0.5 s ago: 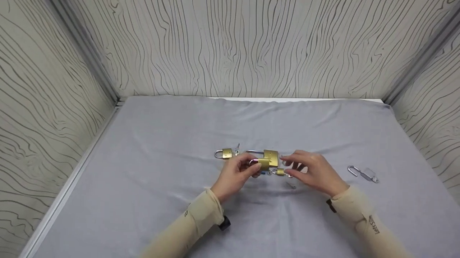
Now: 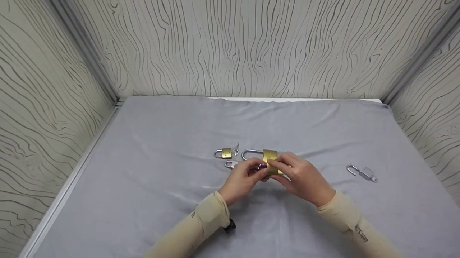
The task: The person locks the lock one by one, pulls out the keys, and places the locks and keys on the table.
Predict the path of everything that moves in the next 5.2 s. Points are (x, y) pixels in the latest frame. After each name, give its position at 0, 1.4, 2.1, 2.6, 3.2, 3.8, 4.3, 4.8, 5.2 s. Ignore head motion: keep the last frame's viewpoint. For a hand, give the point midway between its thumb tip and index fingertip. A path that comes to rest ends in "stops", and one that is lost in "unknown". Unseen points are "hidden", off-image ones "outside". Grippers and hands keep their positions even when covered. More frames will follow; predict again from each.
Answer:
medium brass padlock: (272, 168) (278, 183) stops
silver long-shackle padlock: (362, 172) (362, 172) (362, 172) (361, 171) (338, 162) (279, 162) (266, 164) stops
left hand: (275, 174) (275, 195) (234, 163) (234, 166) (239, 166) (264, 174) (263, 174) (260, 169) (259, 171)
right hand: (275, 176) (283, 188) (357, 170) (364, 179) (341, 167) (283, 168) (270, 170) (267, 171) (266, 172)

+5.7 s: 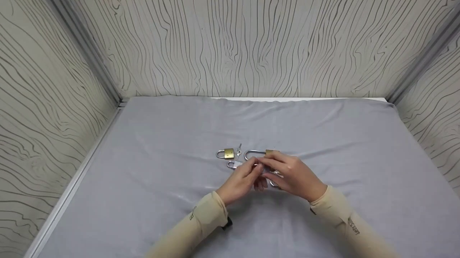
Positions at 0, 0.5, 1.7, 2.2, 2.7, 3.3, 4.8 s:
small silver key: hidden hidden (270, 169) (271, 169) (274, 172) hidden (268, 186)
right hand: (266, 173) (277, 175) (274, 179) (276, 178) (280, 178) (276, 189) (262, 177)

